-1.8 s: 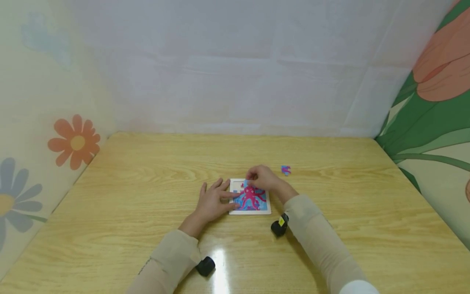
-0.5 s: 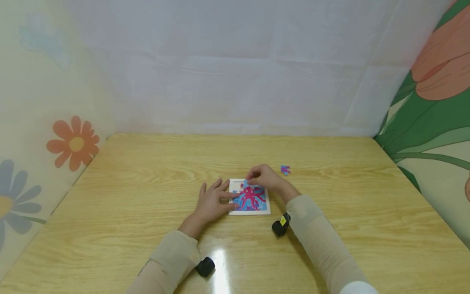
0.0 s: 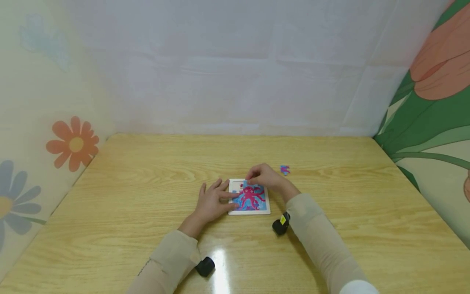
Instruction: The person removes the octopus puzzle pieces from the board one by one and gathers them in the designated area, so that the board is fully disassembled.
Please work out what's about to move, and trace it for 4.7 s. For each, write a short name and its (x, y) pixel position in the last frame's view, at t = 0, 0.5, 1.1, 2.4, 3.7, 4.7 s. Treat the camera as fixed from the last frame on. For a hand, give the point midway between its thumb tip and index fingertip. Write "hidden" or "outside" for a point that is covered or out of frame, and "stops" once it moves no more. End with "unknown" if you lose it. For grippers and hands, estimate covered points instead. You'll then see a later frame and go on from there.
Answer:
blue puzzle piece with pink octopus head: (247, 185) (247, 184) (250, 182) (297, 168) (303, 169) (302, 170)
right hand: (232, 181) (232, 180) (235, 178) (279, 162) (285, 165) (284, 166)

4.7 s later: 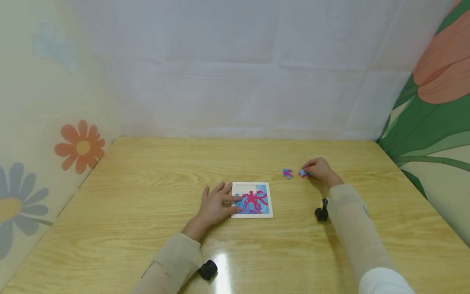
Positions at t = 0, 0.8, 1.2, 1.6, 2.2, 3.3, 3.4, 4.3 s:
right hand: (287, 169) (287, 165) (282, 159) (268, 162) (252, 178) (248, 184) stops

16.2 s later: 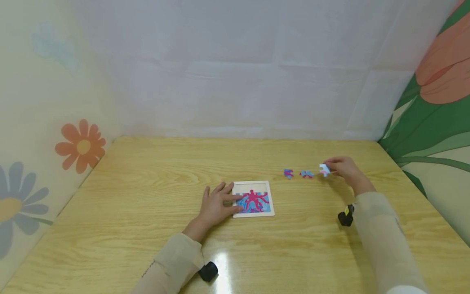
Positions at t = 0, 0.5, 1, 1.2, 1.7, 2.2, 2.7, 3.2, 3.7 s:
right hand: (309, 163) (308, 168) (307, 168) (308, 168) (310, 166) (294, 160) (269, 167) (239, 184) (231, 191)

